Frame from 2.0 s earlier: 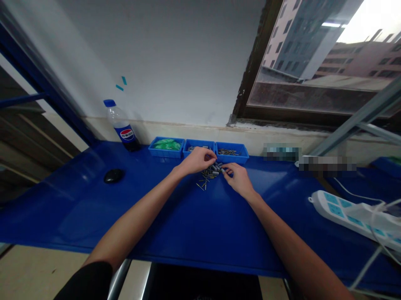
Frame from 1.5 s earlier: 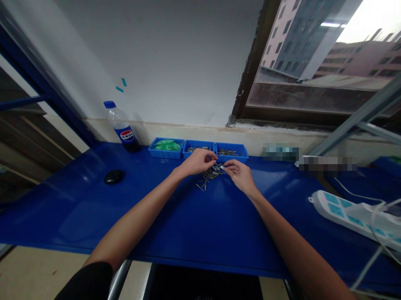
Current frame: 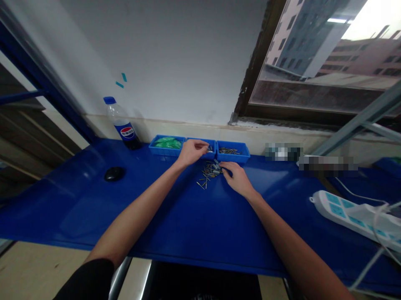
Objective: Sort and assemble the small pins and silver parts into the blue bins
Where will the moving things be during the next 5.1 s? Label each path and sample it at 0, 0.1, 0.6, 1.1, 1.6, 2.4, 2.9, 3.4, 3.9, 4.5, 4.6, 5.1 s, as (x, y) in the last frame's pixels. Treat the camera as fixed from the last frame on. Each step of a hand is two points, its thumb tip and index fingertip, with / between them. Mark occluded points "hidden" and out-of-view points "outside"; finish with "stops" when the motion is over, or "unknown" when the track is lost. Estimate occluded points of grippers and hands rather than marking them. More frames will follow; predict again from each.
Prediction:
small silver metal sleeve: hidden hidden (222, 169) (224, 162) (221, 160) hidden hidden hidden hidden hidden hidden hidden
left hand: (208, 148)/(209, 146) (211, 150)/(212, 150) (214, 154)/(216, 154) (220, 160)/(222, 159) (219, 158)/(220, 157) (211, 149)/(213, 149) (213, 150)/(215, 150) (222, 163)/(224, 162) (223, 162)/(224, 162) (205, 144)/(206, 141) (207, 147)/(209, 146) (212, 159)/(217, 160)
right hand: (224, 170)/(218, 166) (224, 171)/(218, 167) (225, 170)/(221, 168) (225, 165)/(229, 160) (224, 165)/(225, 162) (227, 168)/(221, 165) (226, 168)/(223, 167) (222, 166)/(227, 161) (221, 167)/(226, 161) (226, 164)/(225, 162) (227, 165)/(223, 161) (220, 168)/(214, 165)

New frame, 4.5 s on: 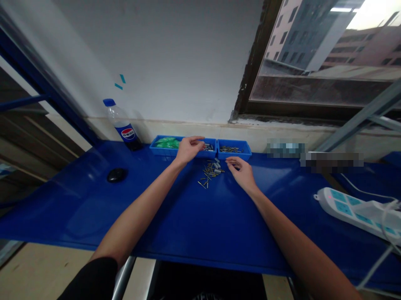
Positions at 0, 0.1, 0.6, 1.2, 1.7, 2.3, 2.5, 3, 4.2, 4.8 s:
small silver metal sleeve: hidden hidden hidden (226, 166) (224, 160) (208, 147) hidden hidden hidden hidden
small silver metal sleeve: hidden hidden hidden hidden hidden hidden (218, 165) (221, 164) (209, 147) hidden
left hand: (205, 143)/(206, 139) (208, 146)/(210, 145) (213, 158)/(218, 158) (213, 156)/(216, 157) (217, 160)/(220, 158) (207, 146)/(208, 144) (203, 146)/(205, 143) (211, 151)/(215, 152) (208, 146)/(210, 145) (210, 147)/(213, 147)
right hand: (227, 163)/(226, 160) (229, 163)/(224, 160) (221, 166)/(215, 164) (228, 166)/(225, 162) (224, 160)/(225, 160) (215, 156)/(221, 155) (220, 164)/(221, 162) (224, 167)/(220, 163) (217, 168)/(217, 164) (218, 167)/(217, 163)

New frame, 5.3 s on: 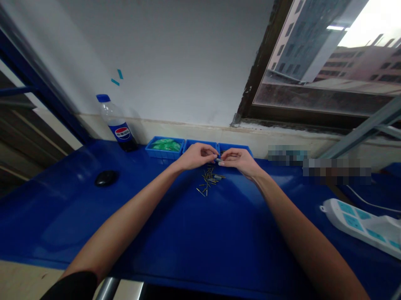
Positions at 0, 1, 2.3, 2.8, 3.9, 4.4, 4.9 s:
small silver metal sleeve: (218, 177) (217, 177) (213, 154) hidden hidden hidden hidden
thin metal pin: hidden hidden hidden hidden (221, 170) (223, 163) (229, 153)
left hand: (217, 158)/(219, 157) (206, 148)/(208, 147) (212, 155)/(214, 152) (209, 155)/(213, 154) (218, 171)/(220, 173) (215, 168)/(215, 167) unknown
right hand: (220, 164)/(222, 159) (221, 180)/(218, 178) (219, 161)/(222, 157) (229, 172)/(225, 170) (227, 172)/(223, 169) (228, 163)/(226, 161) (230, 152)/(230, 151)

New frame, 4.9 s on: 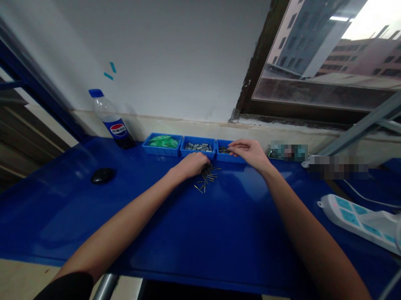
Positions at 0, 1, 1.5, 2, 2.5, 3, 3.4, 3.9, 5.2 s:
thin metal pin: hidden (218, 159) (226, 148) hidden hidden hidden hidden hidden hidden
thin metal pin: hidden hidden hidden hidden (216, 159) (227, 151) hidden hidden hidden
right hand: (228, 148)/(228, 148) (221, 158)/(220, 157) (229, 148)/(229, 146) (226, 150)/(225, 149) (220, 160)/(217, 156) (228, 151)/(228, 150) (230, 150)/(229, 148) (224, 152)/(224, 152) (229, 145)/(229, 145)

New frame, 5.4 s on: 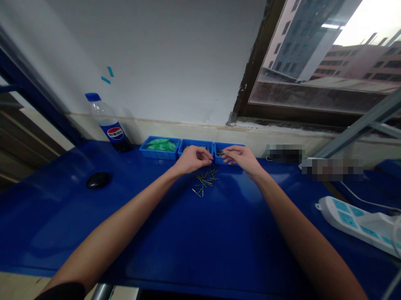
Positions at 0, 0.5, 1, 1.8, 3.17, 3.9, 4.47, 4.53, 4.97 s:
left hand: (211, 163)/(213, 160) (215, 160)/(214, 157) (205, 175)/(211, 171) (214, 159)/(212, 157) (204, 175)/(210, 173) (208, 173)/(214, 174) (212, 159)/(214, 157) (213, 158)/(214, 156) (215, 163)/(217, 160)
right hand: (222, 152)/(222, 152) (220, 157)/(219, 155) (230, 146)/(229, 146) (221, 152)/(220, 155) (228, 149)/(227, 148) (227, 149)/(226, 149) (220, 154)/(220, 157) (220, 156)/(220, 157) (223, 155)/(224, 153)

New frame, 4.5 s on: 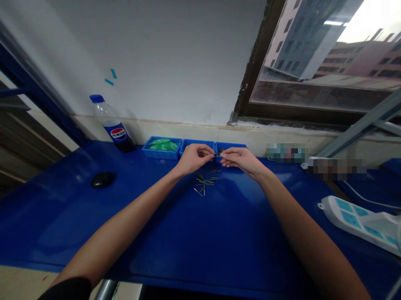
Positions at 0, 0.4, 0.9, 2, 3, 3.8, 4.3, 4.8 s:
left hand: (214, 157)/(215, 156) (216, 162)/(218, 160) (209, 172)/(216, 174) (216, 160)/(216, 156) (211, 171)/(214, 169) (217, 157)/(217, 154) (204, 172)/(210, 171) (209, 166)/(214, 165)
right hand: (221, 155)/(221, 156) (224, 154)/(225, 152) (230, 149)/(230, 147) (221, 159)/(220, 156) (229, 149)/(229, 148) (222, 155)/(221, 154) (232, 142)/(232, 143) (224, 151)/(225, 154)

